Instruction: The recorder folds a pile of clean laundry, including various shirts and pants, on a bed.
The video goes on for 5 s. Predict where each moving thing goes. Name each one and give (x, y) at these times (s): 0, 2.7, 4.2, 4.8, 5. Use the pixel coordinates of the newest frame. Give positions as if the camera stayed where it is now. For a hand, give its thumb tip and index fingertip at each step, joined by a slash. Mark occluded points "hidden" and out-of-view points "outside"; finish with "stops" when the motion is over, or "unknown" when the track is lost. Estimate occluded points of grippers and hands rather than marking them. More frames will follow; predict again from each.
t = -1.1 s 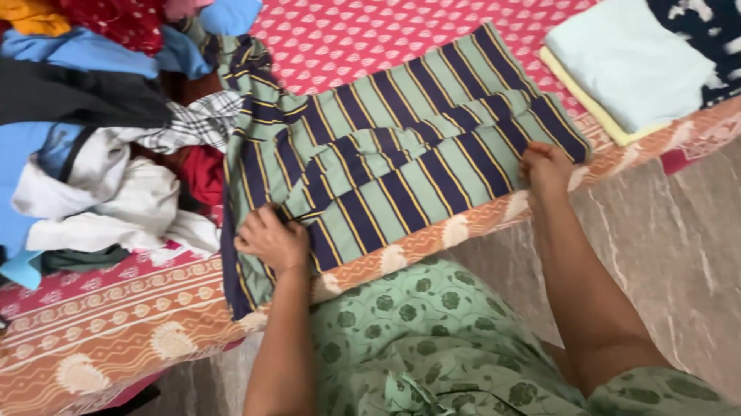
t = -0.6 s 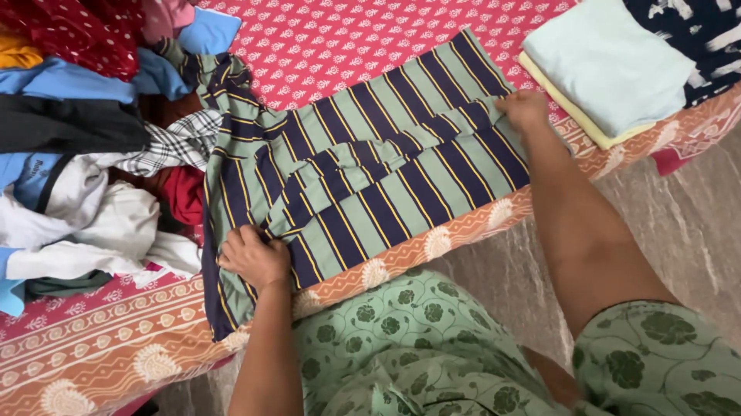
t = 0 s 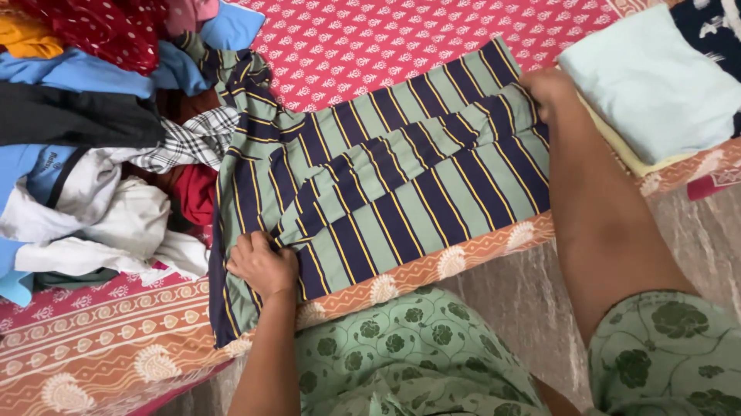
green and navy striped long-sleeve shirt: (388, 179) (417, 190) (407, 199) (412, 183) (404, 187)
left hand: (276, 249)/(270, 242) (322, 209)/(327, 200) (307, 262)/(310, 254) (273, 223)/(273, 226) (283, 220)/(275, 215)

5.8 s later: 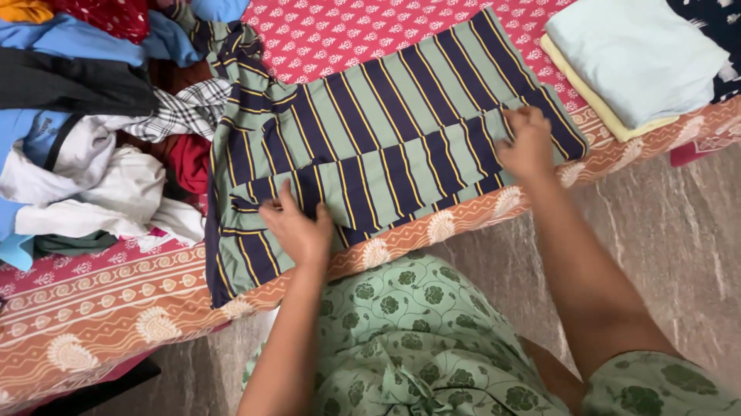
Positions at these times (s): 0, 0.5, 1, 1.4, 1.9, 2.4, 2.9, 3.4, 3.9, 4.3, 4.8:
green and navy striped long-sleeve shirt: (388, 159) (389, 162) (387, 158) (387, 159) (387, 157) (391, 145) (410, 152) (397, 157) (380, 172) stops
left hand: (321, 206)/(292, 179) (338, 192)/(318, 169) (348, 165)/(342, 162) (403, 144)/(398, 143) (386, 181)/(369, 156) (288, 179)/(255, 163) (273, 87)/(240, 87) (234, 70)/(235, 81) (270, 231)/(265, 227) (242, 229)/(238, 217) (238, 233)/(231, 251)
right hand: (497, 143)/(498, 112) (428, 174)/(447, 138) (458, 148)/(466, 127) (457, 149)/(465, 126) (427, 163)/(425, 134) (468, 131)/(496, 93) (482, 46)/(478, 20) (499, 37)/(510, 29) (551, 107)/(553, 102) (552, 108)/(552, 105) (551, 122)/(549, 116)

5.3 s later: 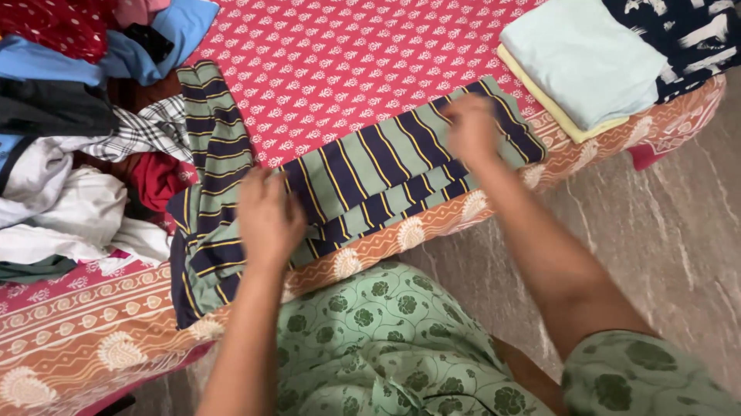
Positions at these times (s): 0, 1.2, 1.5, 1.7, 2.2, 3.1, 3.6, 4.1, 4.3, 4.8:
green and navy striped long-sleeve shirt: (359, 188) (365, 185) (373, 180) (388, 160) (361, 165) (351, 215) (362, 198) (378, 184) (385, 176) (376, 173)
left hand: (289, 195)/(277, 172) (297, 184)/(269, 164) (249, 204)/(227, 197) (257, 202)/(240, 196) (241, 202)/(216, 194) (281, 269)/(273, 258) (255, 261)/(251, 262) (246, 203)/(248, 208) (249, 207)/(249, 212) (241, 240)/(236, 228)
right hand: (457, 125)/(446, 116) (395, 105)/(398, 99) (282, 104)/(283, 99) (242, 96)/(253, 78) (231, 11)/(220, 11) (416, 42)/(445, 16) (490, 62)/(495, 53) unknown

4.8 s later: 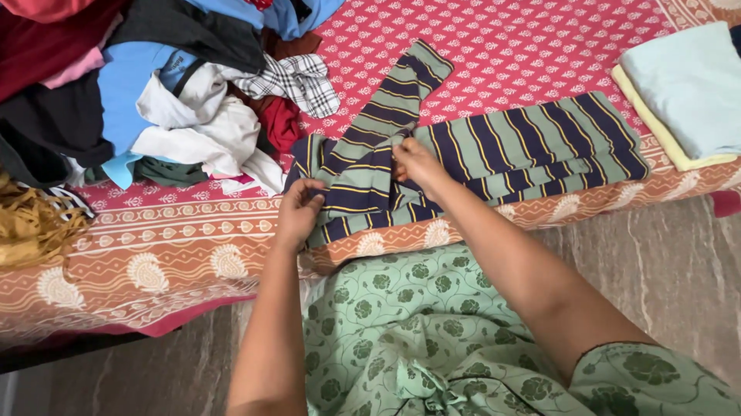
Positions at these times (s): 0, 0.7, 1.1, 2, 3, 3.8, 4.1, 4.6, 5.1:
green and navy striped long-sleeve shirt: (463, 165) (463, 162) (461, 161) (463, 159) (468, 154) (467, 151) (462, 135) (463, 146) (466, 145)
left hand: (323, 199)/(322, 187) (310, 184)/(310, 185) (317, 191)/(310, 182) (327, 196)/(312, 192) (350, 172)/(345, 165) (389, 161)/(370, 136) (401, 168)/(390, 141) (408, 176)/(399, 145) (370, 4)/outside
right hand: (396, 147)/(395, 150) (390, 158)/(385, 156) (399, 165)/(401, 172) (397, 200)/(403, 194) (420, 181)/(422, 181) (438, 35)/(446, 33) unknown

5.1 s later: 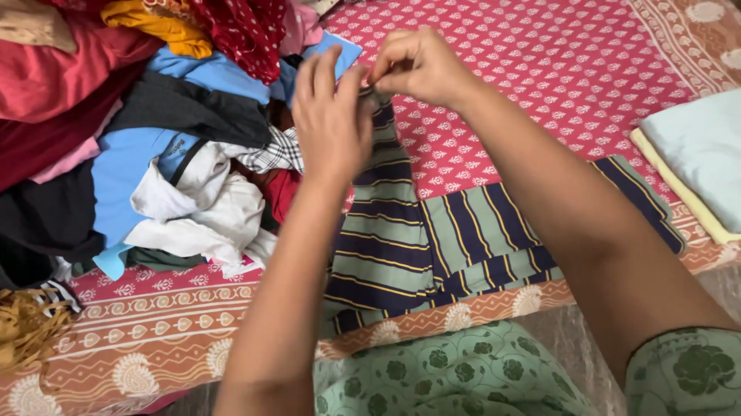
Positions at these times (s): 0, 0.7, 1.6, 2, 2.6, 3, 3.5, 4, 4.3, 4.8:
green and navy striped long-sleeve shirt: (480, 243) (474, 247) (469, 240) (462, 241) (465, 244) (473, 236) (473, 229) (473, 220) (471, 220) (461, 209)
left hand: (368, 106)/(358, 72) (376, 129)/(372, 117) (351, 73)/(356, 61) (359, 92)/(362, 65) (408, 248)/(386, 218) (367, 244)/(352, 229) (353, 232)/(349, 229) (340, 217)/(335, 222) (344, 214)/(339, 219) (349, 221)/(341, 216)
right hand: (378, 86)/(375, 78) (409, 86)/(407, 82) (393, 70)/(398, 53) (375, 62)/(367, 46) (516, 118)/(515, 118) (554, 186)/(554, 185) (524, 152)/(533, 145) (487, 107)/(486, 105) (450, 123)/(456, 117) (468, 57)/(472, 52)

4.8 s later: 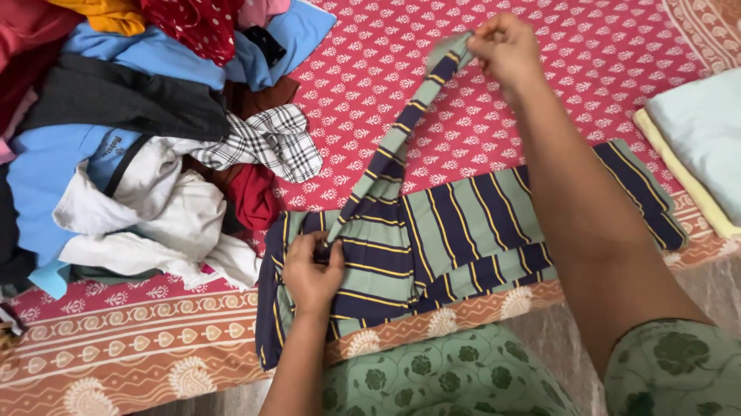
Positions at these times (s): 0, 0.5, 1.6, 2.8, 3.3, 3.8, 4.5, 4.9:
green and navy striped long-sleeve shirt: (463, 240) (461, 244) (472, 254) (478, 247) (478, 247) (466, 235) (465, 245) (464, 242)
left hand: (333, 243)/(324, 237) (336, 276)/(341, 262) (362, 276)/(357, 274) (438, 245)/(400, 205) (418, 240)/(385, 207) (276, 199)/(271, 195) (268, 216)/(283, 208) (273, 207)/(278, 203)
right hand: (472, 44)/(477, 38) (570, 176)/(564, 162) (542, 210)/(555, 183) (539, 202)/(562, 171) (620, 212)/(657, 204) (528, 213)/(537, 199) (460, 204)/(474, 175) (461, 204)/(476, 175)

